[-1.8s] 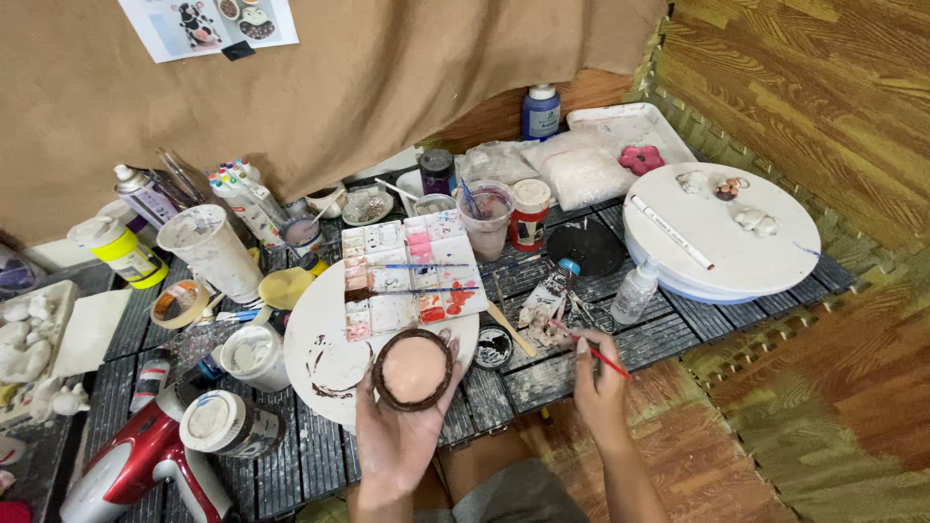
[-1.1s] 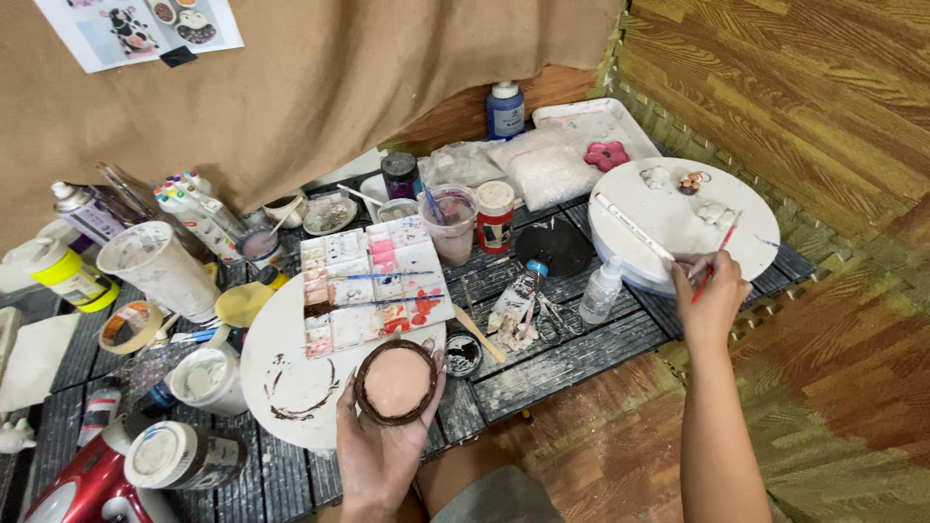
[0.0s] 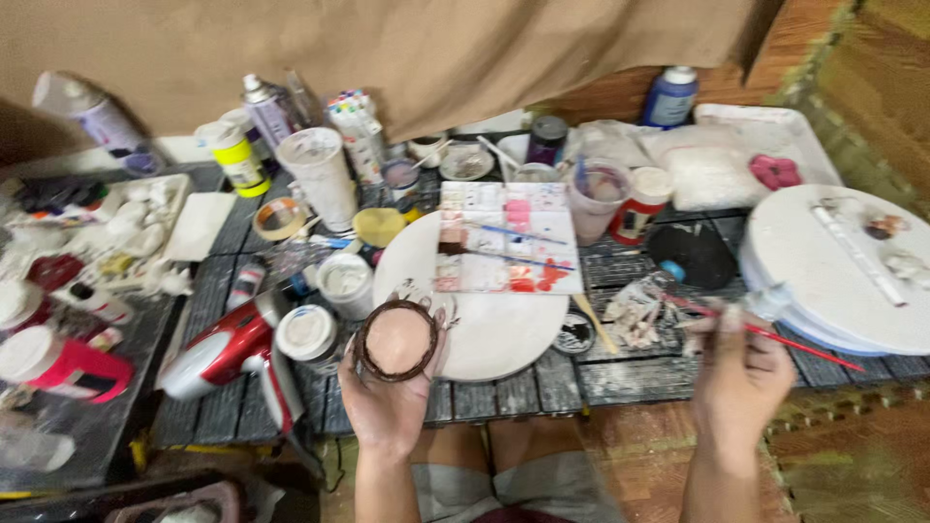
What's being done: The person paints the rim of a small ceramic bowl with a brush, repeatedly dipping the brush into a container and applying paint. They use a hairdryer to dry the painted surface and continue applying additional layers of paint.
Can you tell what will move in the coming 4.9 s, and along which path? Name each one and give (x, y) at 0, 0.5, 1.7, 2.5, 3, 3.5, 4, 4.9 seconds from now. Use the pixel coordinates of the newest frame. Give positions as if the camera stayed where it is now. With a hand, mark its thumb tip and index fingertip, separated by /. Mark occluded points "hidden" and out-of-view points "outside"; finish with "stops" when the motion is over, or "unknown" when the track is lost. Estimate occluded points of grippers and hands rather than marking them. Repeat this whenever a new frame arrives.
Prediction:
small pink ceramic bowl with brown rim: (397, 341) (398, 340) (398, 322) (400, 322) (397, 321) (399, 306) (379, 178) (375, 159)
thin red paintbrush: (763, 333) (545, 242) (477, 224) (473, 225) (476, 222) (520, 195) (579, 145) (530, 222)
left hand: (352, 343)/(396, 307) (356, 337)/(396, 302) (358, 321)/(398, 290) (359, 319)/(402, 291) (357, 318)/(399, 290) (359, 304)/(396, 275) (334, 178)/(374, 146) (325, 157)/(363, 123)
right hand: (726, 316)/(714, 309) (507, 246)/(514, 245) (460, 235)/(464, 230) (459, 237)/(461, 228) (460, 235)/(463, 228) (500, 199)/(503, 203) (570, 134)/(562, 151) (518, 230)/(521, 226)

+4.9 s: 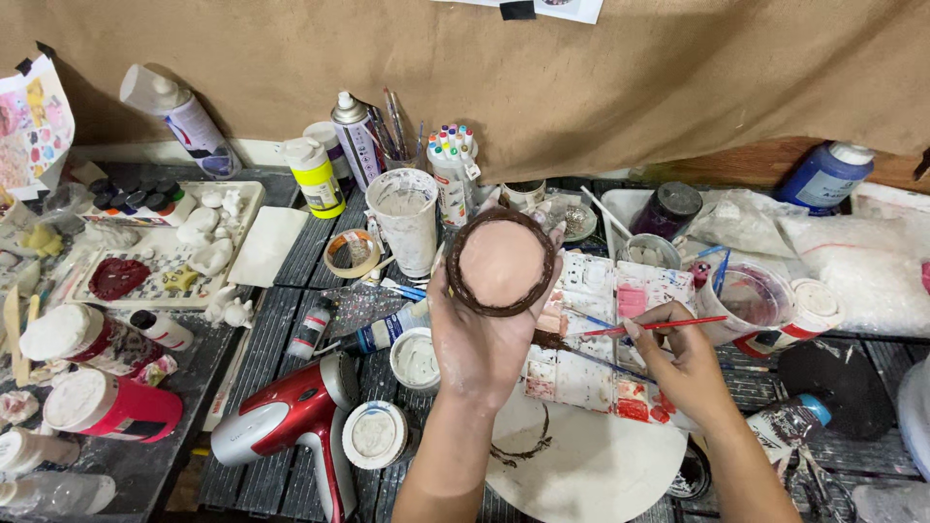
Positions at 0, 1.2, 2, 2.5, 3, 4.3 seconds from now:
small pink ceramic bowl with brown rim: (500, 263) (500, 264) (504, 264) (502, 266) (518, 285) (573, 520)
thin red paintbrush: (650, 327) (683, 311) (650, 325) (691, 334) (662, 490) outside
left hand: (443, 257)/(490, 215) (444, 258)/(500, 216) (446, 259)/(497, 218) (445, 258)/(498, 216) (456, 278)/(515, 235) (515, 493)/(579, 448)
right hand: (633, 333)/(637, 329) (655, 315)/(660, 315) (637, 324)/(643, 324) (677, 338)/(682, 335) (651, 479)/(661, 484) outside

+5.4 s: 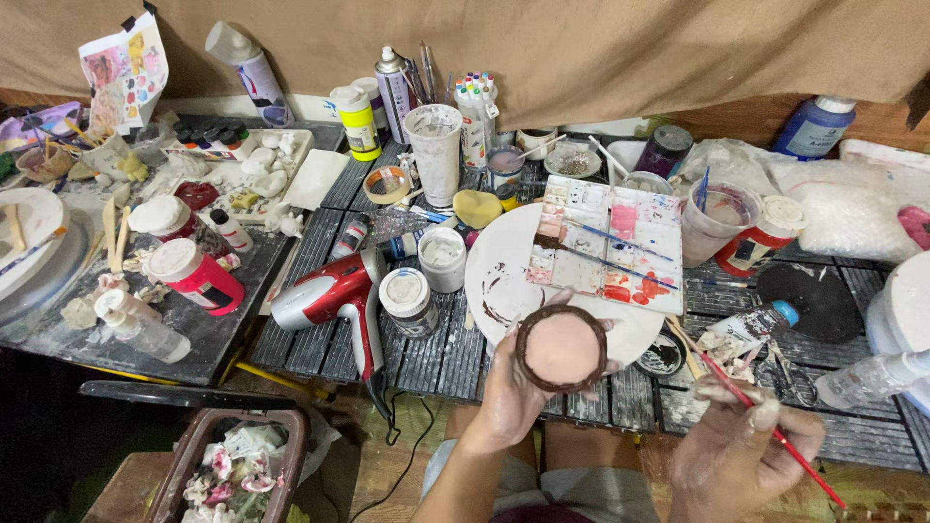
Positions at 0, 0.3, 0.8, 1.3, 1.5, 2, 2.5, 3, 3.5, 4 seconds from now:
small pink ceramic bowl with brown rim: (561, 349) (562, 340) (548, 333) (556, 350) (563, 355) (558, 348) (558, 345) (567, 345) (569, 349) (570, 353)
thin red paintbrush: (763, 418) (733, 405) (649, 415) (638, 401) (642, 414) (702, 431) (737, 442) (704, 438) (670, 441) (647, 446)
left hand: (511, 325)/(568, 299) (512, 327)/(553, 285) (502, 336)/(529, 284) (503, 338)/(535, 289) (511, 331)/(547, 285) (522, 306)/(570, 277) (517, 304)/(588, 296) (530, 308)/(586, 291) (533, 312)/(591, 293) (530, 316)/(587, 300)
right hand: (772, 415)/(761, 418) (700, 401)/(713, 399) (556, 403)/(634, 403) (551, 393)/(621, 395) (548, 405)/(628, 401) (652, 418)/(684, 427) (732, 438)/(727, 412) (667, 413)/(665, 408) (628, 413)/(652, 414) (599, 411)/(615, 414)

